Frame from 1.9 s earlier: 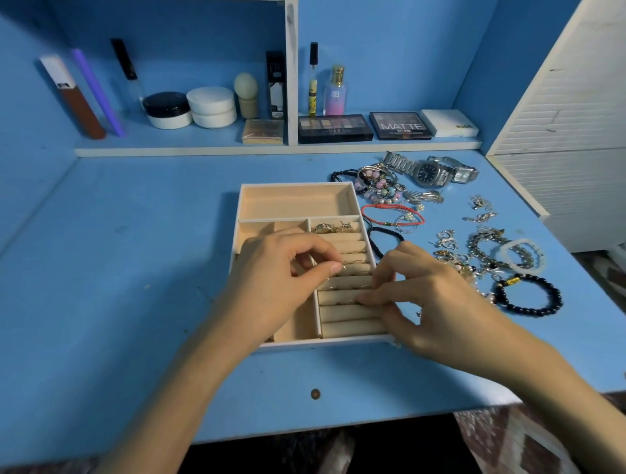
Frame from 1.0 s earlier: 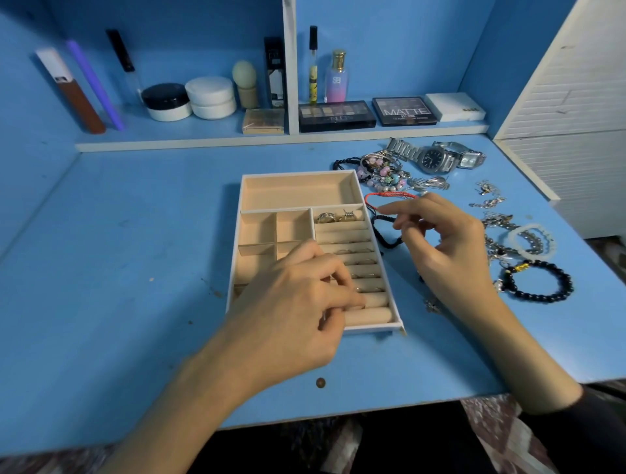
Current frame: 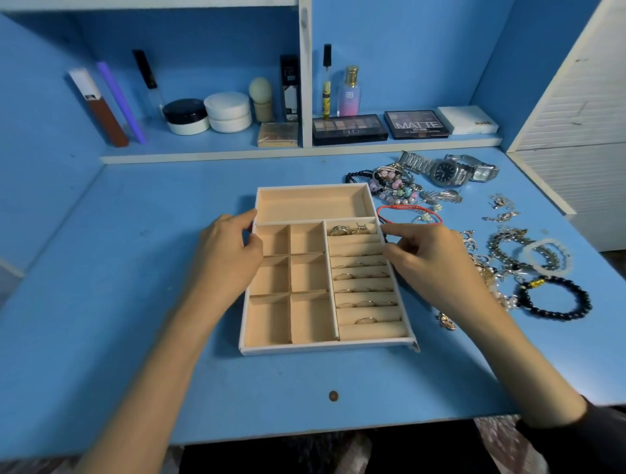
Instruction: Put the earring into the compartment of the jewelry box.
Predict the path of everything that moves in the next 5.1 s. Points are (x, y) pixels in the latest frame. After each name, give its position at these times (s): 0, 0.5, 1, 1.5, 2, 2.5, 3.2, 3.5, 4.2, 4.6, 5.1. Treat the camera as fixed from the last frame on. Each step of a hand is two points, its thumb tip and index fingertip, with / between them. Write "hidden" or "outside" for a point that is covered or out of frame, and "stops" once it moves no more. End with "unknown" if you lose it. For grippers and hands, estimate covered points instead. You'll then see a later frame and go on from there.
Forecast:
white jewelry box with beige lining: (323, 266) (346, 264) (348, 267) (343, 266) stops
small silver earring: (467, 238) (467, 238) (467, 238) hidden hidden hidden (416, 196) (366, 193) (294, 242) (285, 253) (285, 253)
small silver earring: (468, 245) (468, 245) (468, 245) hidden hidden hidden (467, 231) (465, 235) (339, 210) (296, 231) (287, 243)
left hand: (247, 232)/(263, 213) (269, 233)/(272, 206) (322, 198)/(328, 168) (392, 196)/(406, 174) (481, 235)/(467, 226) (476, 236)/(472, 236) (416, 202)/(423, 196) (367, 198)/(375, 194) (297, 229)/(301, 228) (269, 197)/(282, 185) (263, 191)/(274, 179)
right hand: (391, 245)/(386, 244) (401, 240)/(385, 226) (388, 293)/(396, 204) (419, 250)/(415, 206) (520, 205)/(506, 200) (514, 209)/(499, 200) (464, 238)/(463, 229) (464, 240)/(459, 235) (340, 208)/(326, 199) (302, 223)/(280, 215) (288, 231)/(269, 215)

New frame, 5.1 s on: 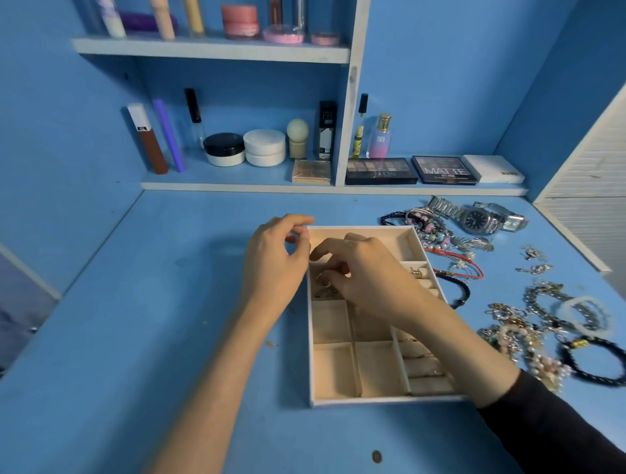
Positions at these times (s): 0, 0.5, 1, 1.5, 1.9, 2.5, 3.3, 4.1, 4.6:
silver hoop earring: (499, 310) (499, 310) (499, 310) (502, 314) (500, 291) (491, 282) (354, 244) (325, 280) (320, 286)
silver hoop earring: (509, 314) (509, 314) (509, 314) (509, 314) (509, 314) (510, 308) (457, 247) (347, 260) (327, 287)
left hand: (303, 230)/(315, 219) (349, 236)/(365, 228) (509, 295)/(520, 290) (525, 316)/(527, 301) (513, 284)/(512, 287) (501, 278)/(502, 279) (358, 244)/(369, 241) (319, 266)/(332, 267) (289, 249)/(315, 249)
right hand: (326, 271)/(307, 254) (408, 267)/(397, 259) (540, 290)/(527, 285) (552, 292)/(539, 289) (529, 305)/(519, 294) (514, 312)/(518, 308) (458, 246)/(460, 256) (350, 253)/(345, 263) (323, 275)/(322, 280)

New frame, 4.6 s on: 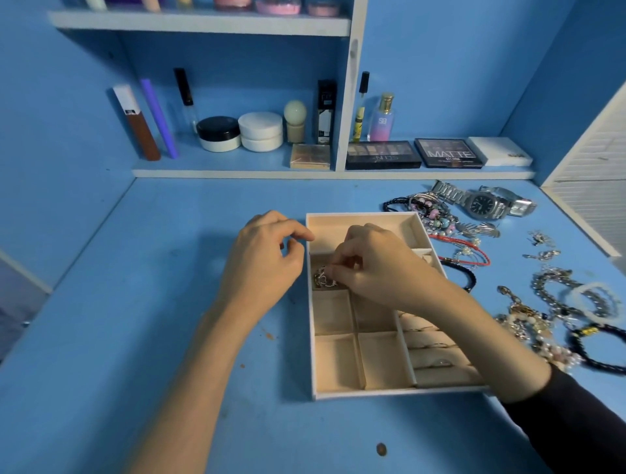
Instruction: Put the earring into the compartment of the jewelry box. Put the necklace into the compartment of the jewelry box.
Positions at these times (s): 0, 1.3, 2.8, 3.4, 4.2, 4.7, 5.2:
silver hoop earring: (329, 277) (347, 281) (347, 281) hidden hidden hidden hidden
silver chain with black bar: (503, 334) (503, 334) (565, 257) (575, 213) (382, 178) (349, 220) (341, 257)
peach bead bracelet with gold charm: (528, 330) (528, 330) (514, 345) (552, 313) (373, 255) (362, 271) (360, 269)
left hand: (289, 238)/(315, 237) (492, 284)/(504, 283) (559, 213)/(593, 210) (583, 157)/(623, 144) (373, 92)/(406, 66) (345, 151)/(366, 133) (343, 201)/(360, 190)
right hand: (324, 264)/(323, 269) (532, 285)/(523, 286) (513, 315)/(508, 308) (558, 292)/(565, 290) (380, 231)/(383, 233) (365, 250)/(357, 248) (362, 251)/(363, 255)

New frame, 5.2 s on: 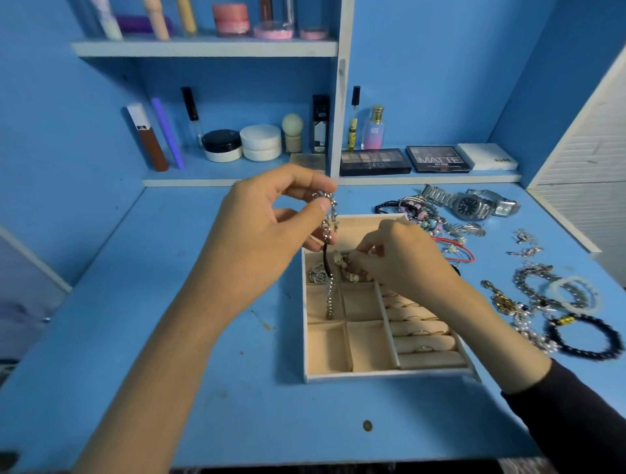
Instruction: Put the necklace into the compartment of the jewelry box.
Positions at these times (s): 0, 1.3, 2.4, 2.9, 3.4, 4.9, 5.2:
silver chain with black bar: (327, 249) (328, 307) stops
white pearl strand: (533, 332) (533, 332) (533, 332) (533, 332) (533, 332) (533, 332) (539, 345)
left hand: (327, 200)/(340, 190) (338, 279)/(342, 272) (307, 233)/(320, 223) (310, 238)/(321, 223) (310, 237)/(322, 225) (540, 339)/(545, 327) (555, 352)/(544, 340)
right hand: (352, 249)/(354, 253) (382, 240)/(374, 244) (351, 267)/(320, 246) (351, 263)/(366, 262) (355, 265)/(356, 253) (539, 280)/(527, 278) (555, 281)/(540, 278)

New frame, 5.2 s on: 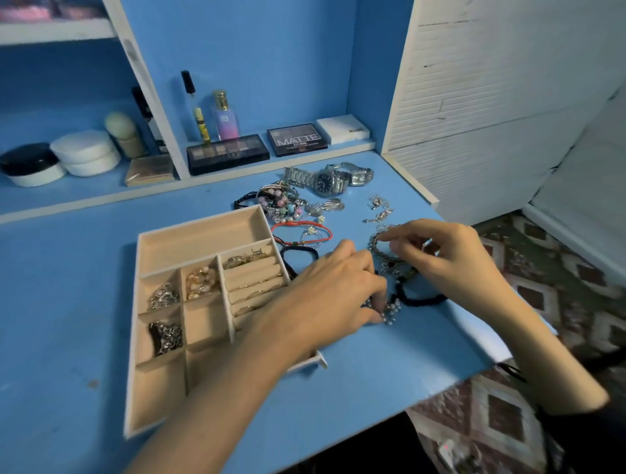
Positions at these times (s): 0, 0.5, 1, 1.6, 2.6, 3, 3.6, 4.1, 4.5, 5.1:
white pearl strand: (381, 309) (371, 312) (363, 325) (356, 282) (331, 217) (307, 227) (178, 213) (162, 273) (185, 325) (205, 322)
pearl chain with black star charms: (392, 309) (392, 309) (392, 309) (392, 309) (381, 299) (380, 268) (207, 206) (145, 230) (147, 226) (150, 231)
left hand: (395, 311)/(389, 301) (376, 317)/(373, 305) (370, 321)/(366, 315) (362, 245)/(373, 236) (353, 144)/(367, 127) (307, 150)/(320, 132) (168, 122)/(178, 98) (145, 208)/(150, 195) (189, 274)/(191, 268) (154, 259)/(163, 248)
right hand: (390, 242)/(378, 243) (388, 244)/(376, 243) (379, 247)/(369, 246) (382, 258)/(367, 254) (364, 286)/(374, 278) (359, 241)/(367, 241) (243, 140)/(251, 136) (166, 156)/(179, 156) (156, 159)/(168, 160) (157, 171)/(169, 171)

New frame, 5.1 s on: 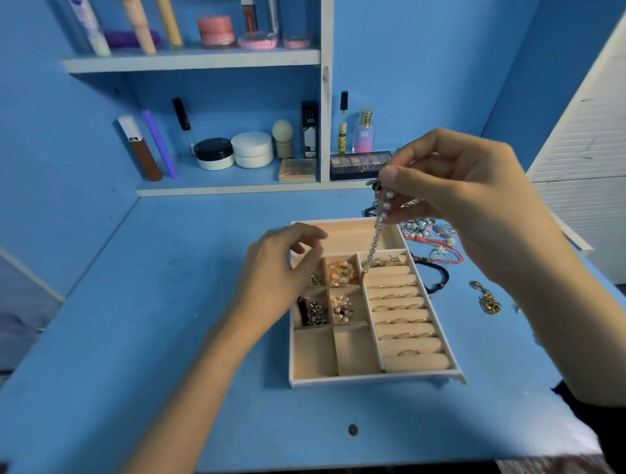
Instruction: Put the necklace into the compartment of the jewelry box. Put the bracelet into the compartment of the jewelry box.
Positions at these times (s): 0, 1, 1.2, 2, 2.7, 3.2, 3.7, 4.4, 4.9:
pearl chain with black star charms: (378, 223) (350, 307) (347, 307) (347, 307) (347, 307) (347, 307) (347, 307) (347, 307) hidden
black bead bracelet with gold charm: (572, 337) (572, 337) (572, 337) (572, 337) (591, 322) (529, 261) (460, 231) (314, 244) (305, 248)
translucent white bead bracelet: hidden (556, 294) (556, 294) hidden hidden (566, 292) (558, 245) (328, 319) (301, 349)
left hand: (319, 246)/(332, 238) (304, 244)/(310, 227) (305, 244)/(312, 227) (508, 274)/(519, 267) (581, 301)/(569, 300) (536, 228)/(541, 231) (464, 197)/(487, 191) (319, 217)/(335, 207) (308, 222)/(323, 214)
right hand: (379, 176)/(386, 177) (345, 289)/(338, 283) (355, 288)/(343, 285) (535, 275)/(523, 274) (573, 281)/(562, 279) (535, 293)/(550, 298) (560, 233)/(560, 242) (340, 289)/(341, 298) (312, 348)/(311, 353)

